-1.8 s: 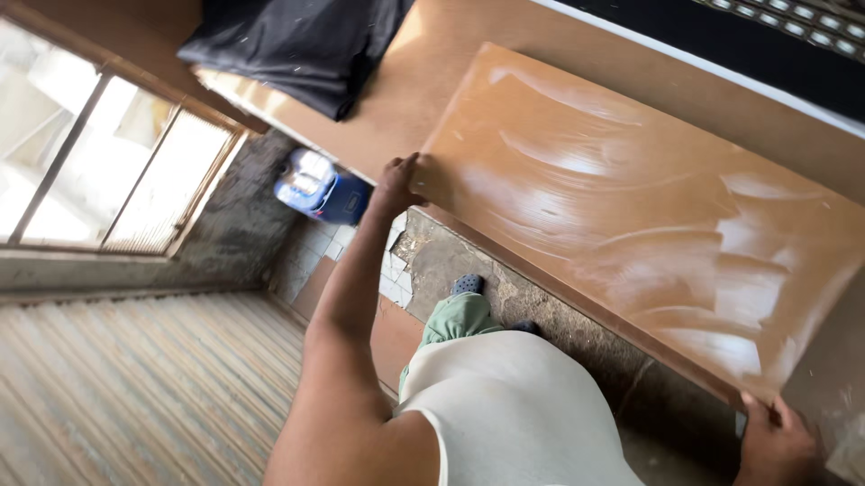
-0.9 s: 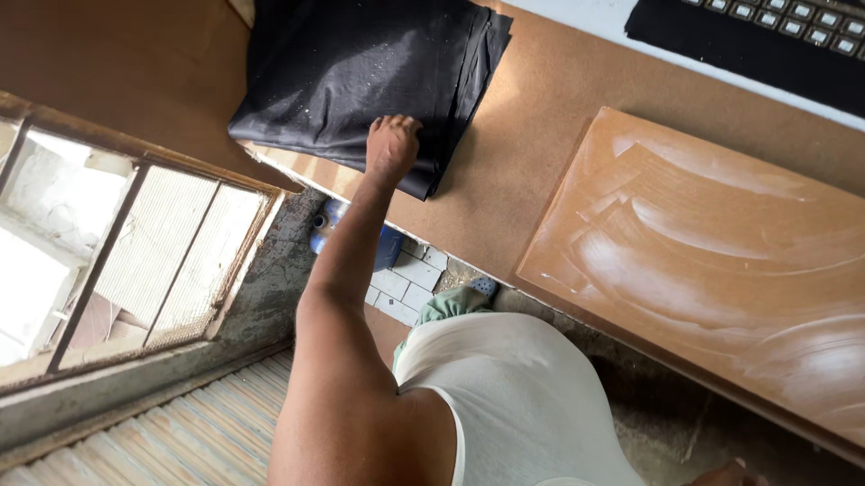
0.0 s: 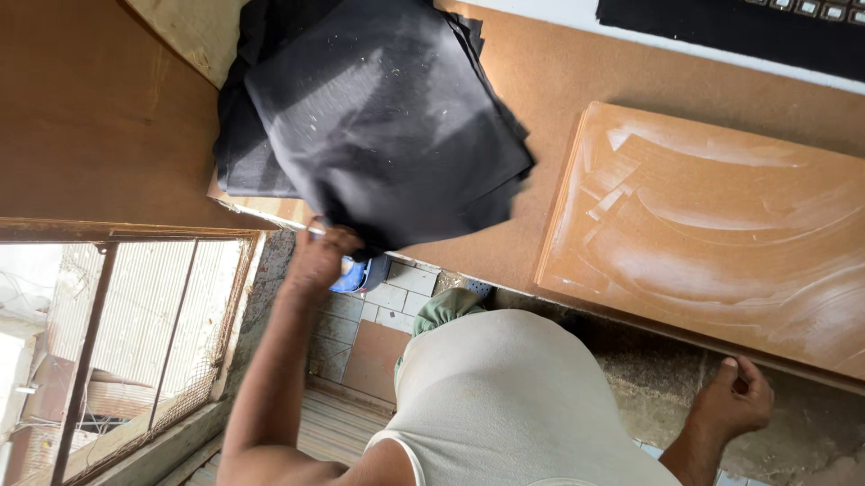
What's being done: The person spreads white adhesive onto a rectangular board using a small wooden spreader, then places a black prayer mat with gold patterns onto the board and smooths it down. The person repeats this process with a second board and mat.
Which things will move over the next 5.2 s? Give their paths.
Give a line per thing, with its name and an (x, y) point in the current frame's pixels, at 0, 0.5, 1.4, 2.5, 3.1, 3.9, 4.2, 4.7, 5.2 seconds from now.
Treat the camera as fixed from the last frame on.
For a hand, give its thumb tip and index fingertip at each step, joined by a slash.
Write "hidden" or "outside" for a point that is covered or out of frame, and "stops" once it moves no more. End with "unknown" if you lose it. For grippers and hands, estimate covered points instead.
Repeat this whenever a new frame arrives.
stack of black gold-patterned mats: (372, 121) (358, 131) (293, 127) (302, 116) (350, 131) stops
black mat with gold calligraphy: hidden hidden hidden hidden hidden hidden hidden (350, 120) (331, 127)
left hand: (334, 247)/(357, 241) (446, 243)/(442, 202) outside outside (469, 204)/(465, 185) (468, 203)/(468, 190) (474, 200)/(470, 190) (209, 107)/(212, 109) (267, 177)/(256, 191)
right hand: (729, 367)/(736, 363) (733, 378)/(744, 369) (720, 296)/(727, 289) (745, 345)/(748, 335) (747, 354)/(751, 345) (753, 375)/(752, 366) (747, 375)/(746, 366) (758, 375)/(760, 366) (732, 332)/(734, 325)

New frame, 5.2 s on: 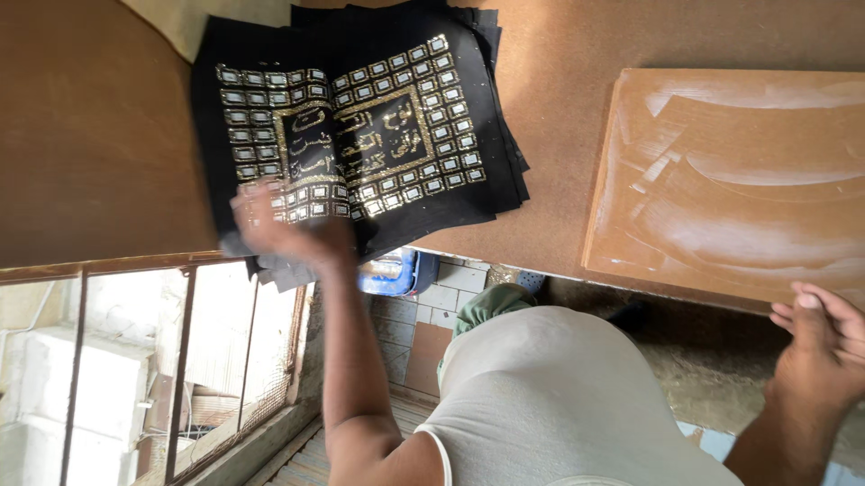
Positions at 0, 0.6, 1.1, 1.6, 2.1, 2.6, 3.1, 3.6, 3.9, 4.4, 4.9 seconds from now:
black mat with gold calligraphy: (345, 142) (361, 133) (356, 137) (427, 197) (466, 201) (612, 265) (846, 343) outside outside outside outside
left hand: (295, 197)/(284, 211) (498, 193)/(492, 188) (445, 176)/(439, 184) (575, 321)/(576, 315) (502, 188)/(512, 114) (472, 133)/(474, 119) (520, 199)/(519, 186) (586, 291)/(583, 281) (652, 226)/(645, 218) (668, 56)/(660, 63) (656, 48)/(641, 53)
right hand: (805, 303)/(807, 295) (802, 346)/(802, 338) (743, 279)/(745, 270) (623, 131)/(637, 109) (708, 229)/(699, 230) outside outside outside outside outside outside

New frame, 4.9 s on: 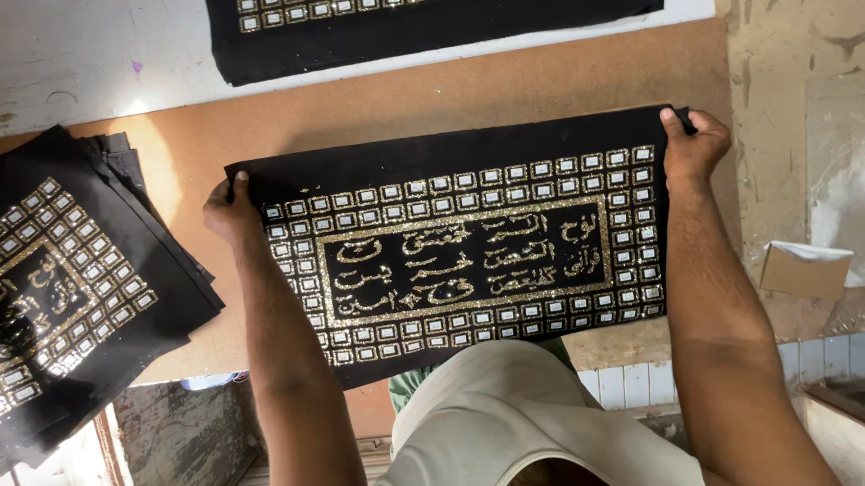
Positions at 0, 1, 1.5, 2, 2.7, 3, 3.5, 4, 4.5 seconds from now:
left hand: (240, 172)/(236, 175) (238, 165)/(238, 173) (206, 164)/(202, 167) (169, 173)/(172, 180) (189, 164)/(182, 174) (194, 165)/(196, 163) (188, 167)/(192, 170) (198, 214)/(211, 225) (206, 212)/(227, 212)
right hand: (662, 102)/(676, 109) (688, 95)/(692, 103) (708, 95)/(718, 108) (753, 103)/(754, 117) (749, 103)/(756, 113) (738, 95)/(741, 101) (744, 85)/(730, 95) (749, 172)/(730, 173) (726, 164)/(716, 164)

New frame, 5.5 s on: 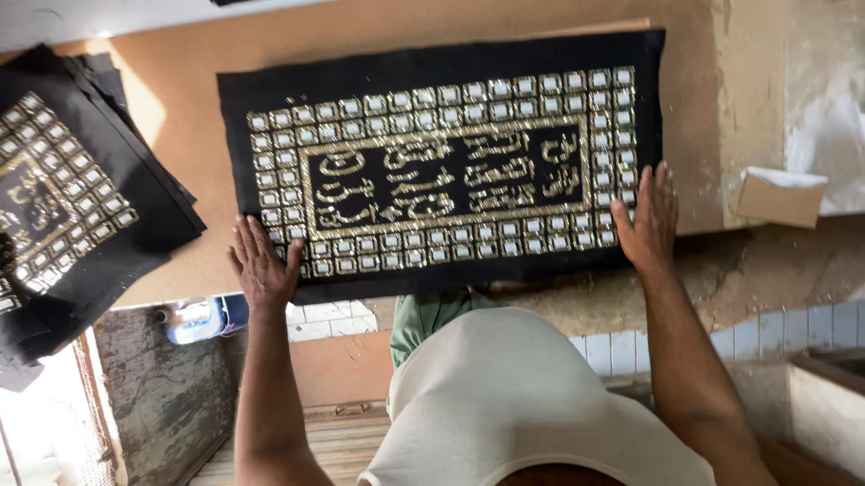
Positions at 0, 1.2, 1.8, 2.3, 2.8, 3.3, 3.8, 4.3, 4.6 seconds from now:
black mat with gold calligraphy: (443, 175) (453, 181) (457, 179) (458, 176) (459, 177) (457, 174) (459, 177) (461, 174) (453, 164)
left hand: (301, 239)/(248, 217) (382, 278)/(376, 236) (275, 290)/(220, 279) (225, 311)/(277, 278) (279, 292)/(280, 296) (245, 288)/(216, 298) (291, 295)/(244, 293) (289, 295)/(254, 287) (271, 293)/(235, 277)
right hand: (611, 201)/(650, 167) (597, 258)/(595, 217) (582, 249)/(585, 215) (611, 251)/(608, 212) (599, 249)/(601, 213) (587, 246)/(593, 209) (586, 257)/(594, 207) (587, 244)/(597, 210) (589, 247)/(598, 203)

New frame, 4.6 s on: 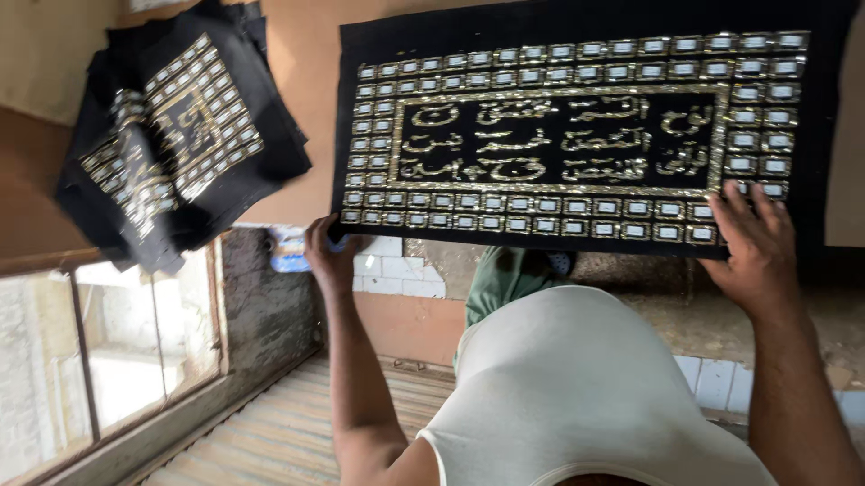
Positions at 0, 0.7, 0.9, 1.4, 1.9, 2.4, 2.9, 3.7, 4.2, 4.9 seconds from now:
black mat with gold calligraphy: (554, 139) (557, 109) (554, 97) (549, 97) (547, 91) (551, 84) (558, 87) (516, 75) (497, 75) (516, 93)
left hand: (362, 236)/(335, 215) (475, 57)/(444, 11) (487, 18)/outside outside outside outside outside (341, 2)/(337, 8) (337, 4)/(334, 14) (346, 18)/(343, 23)
right hand: (692, 249)/(715, 202) (589, 65)/outside (583, 38)/outside outside outside outside outside outside outside (417, 4)/(436, 3)

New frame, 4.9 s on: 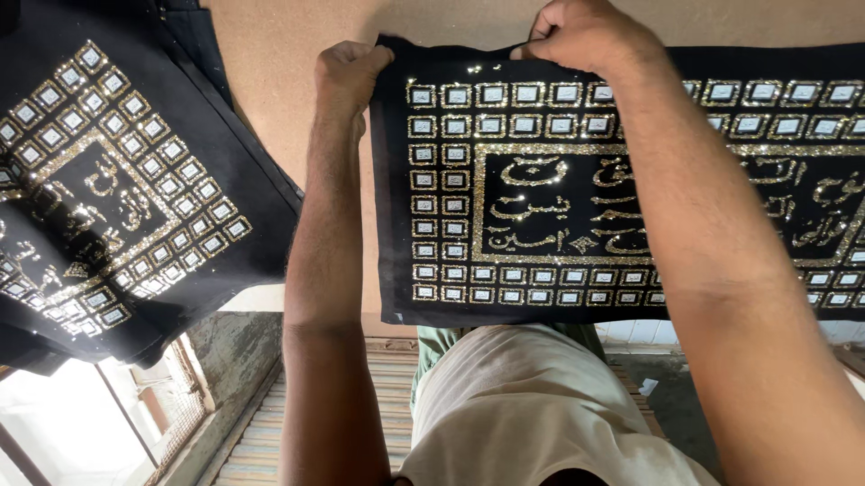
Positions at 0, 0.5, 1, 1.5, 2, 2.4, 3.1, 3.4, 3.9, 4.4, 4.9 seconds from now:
black mat with gold calligraphy: (655, 205) (666, 220) (758, 222) (757, 220) (779, 231) (756, 223) (686, 212) (676, 209) (690, 216) (714, 229) (714, 229)
left hand: (385, 55)/(377, 60) (510, 67)/(498, 44) outside outside outside outside (540, 208)/(462, 204) (401, 248)/(369, 213) (465, 224)/(413, 207) (530, 200)/(464, 154) (531, 175)/(461, 137)
right hand: (515, 56)/(538, 49) outside outside outside outside outside outside unknown

